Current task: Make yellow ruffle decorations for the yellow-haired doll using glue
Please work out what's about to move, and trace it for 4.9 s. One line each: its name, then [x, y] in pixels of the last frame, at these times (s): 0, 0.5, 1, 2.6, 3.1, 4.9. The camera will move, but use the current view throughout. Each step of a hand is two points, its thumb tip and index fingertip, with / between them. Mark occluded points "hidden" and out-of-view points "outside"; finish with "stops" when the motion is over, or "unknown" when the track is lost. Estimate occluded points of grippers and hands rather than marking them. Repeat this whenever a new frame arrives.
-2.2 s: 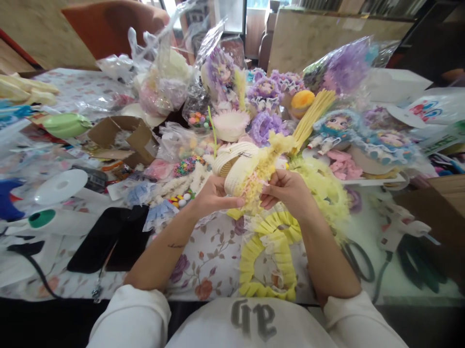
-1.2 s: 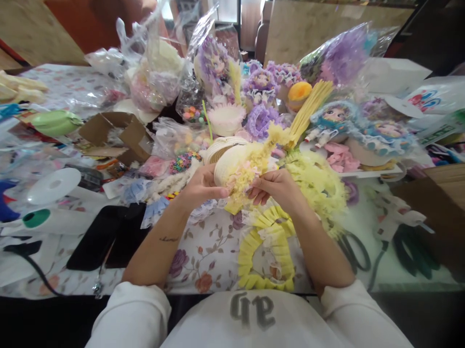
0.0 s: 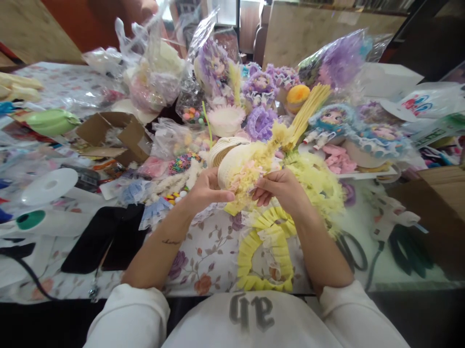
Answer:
yellow-haired doll on a cream woven base: [244, 172] [245, 171] [240, 169] [236, 178] [237, 181] [219, 191]
left hand: [235, 198]/[237, 181] [238, 197]/[244, 168] [233, 201]/[239, 166] [218, 181]/[232, 183] [223, 167]/[233, 161] [203, 179]/[201, 174]
right hand: [250, 180]/[256, 195] [247, 177]/[254, 194] [246, 175]/[261, 177] unknown

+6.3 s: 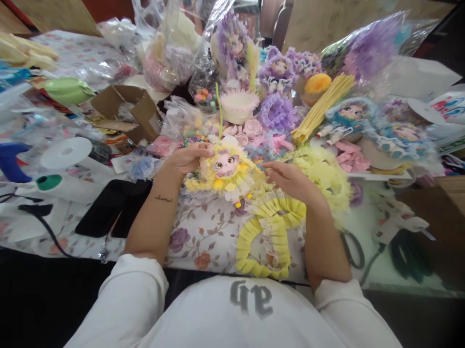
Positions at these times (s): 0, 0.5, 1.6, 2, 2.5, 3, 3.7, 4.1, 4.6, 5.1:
right hand: [269, 172]/[260, 167] [268, 171]/[261, 166] [252, 176]/[252, 180] [254, 166]/[252, 168] [247, 170]/[250, 172] [248, 175]/[251, 172] [264, 170]/[255, 170] [263, 167]/[251, 163] [260, 158]/[268, 156] [243, 160]/[252, 158]

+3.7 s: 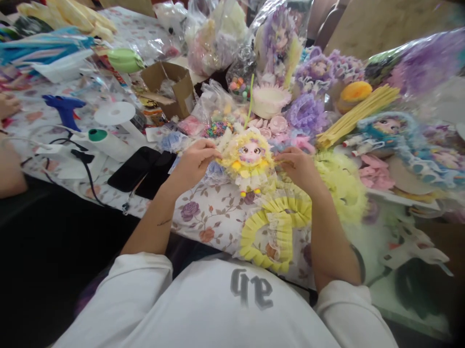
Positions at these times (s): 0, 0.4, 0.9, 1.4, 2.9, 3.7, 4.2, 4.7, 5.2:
left hand: [216, 156]/[224, 161] [227, 154]/[223, 144] [217, 159]/[211, 159] [223, 156]/[220, 149] [228, 164]/[225, 156] [229, 167]/[223, 168] [226, 170]/[221, 165] [230, 162]/[230, 164] [230, 162]/[228, 162]
right hand: [282, 165]/[272, 163] [282, 162]/[271, 155] [281, 152]/[289, 152] [265, 150]/[273, 150] [270, 162]/[276, 163] [273, 175]/[276, 187] [283, 167]/[280, 183] [270, 171]/[271, 171] [271, 169]/[275, 175]

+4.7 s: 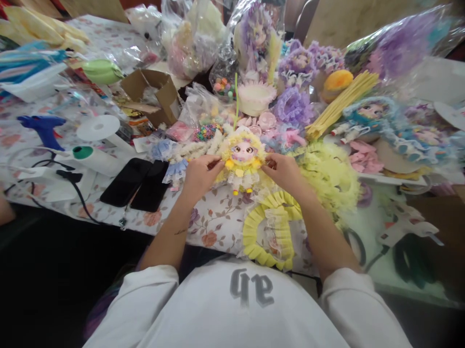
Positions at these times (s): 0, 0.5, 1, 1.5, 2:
yellow pleated ruffle with lace: [270, 231] [270, 231] [274, 225] [294, 193] [286, 206]
left hand: [223, 164]/[223, 166] [224, 164]/[222, 164] [205, 167]/[204, 163] [206, 162]/[205, 158] [221, 158]/[222, 155]
right hand: [264, 168]/[265, 168] [265, 166]/[269, 172] [248, 251]/[245, 219] [292, 181]/[291, 178] [294, 166]/[295, 169]

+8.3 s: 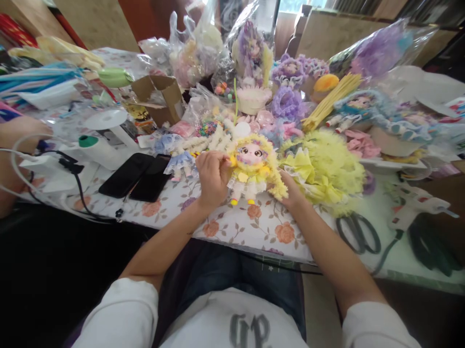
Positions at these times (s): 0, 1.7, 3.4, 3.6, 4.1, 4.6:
yellow-haired doll on a cream woven base: [251, 167] [258, 169] [265, 158] stops
black-handled scissors: [356, 229] [356, 229] [302, 217] [268, 208] [266, 202] [262, 199]
left hand: [228, 162]/[230, 162] [247, 166]/[237, 171] [253, 157]/[245, 159] [254, 158]/[245, 162] [255, 160]/[247, 163] [250, 157]/[247, 163]
right hand: [267, 170]/[267, 170] [268, 160]/[269, 163] [309, 219]/[278, 235] [280, 195]/[260, 227] [277, 188]/[261, 216] [273, 183]/[257, 214]

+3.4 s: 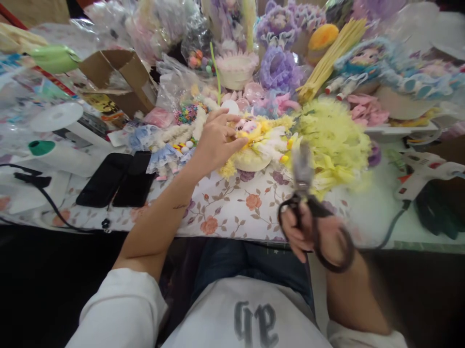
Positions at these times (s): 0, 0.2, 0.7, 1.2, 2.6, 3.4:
black-handled scissors: [309, 211] [267, 204] [263, 195] [259, 192] [254, 195] [250, 199]
right hand: [316, 210]/[281, 227] [279, 184]/[261, 221] [275, 174]/[260, 209] [270, 170]/[255, 207] [268, 173]/[252, 211] [256, 180]/[242, 215]

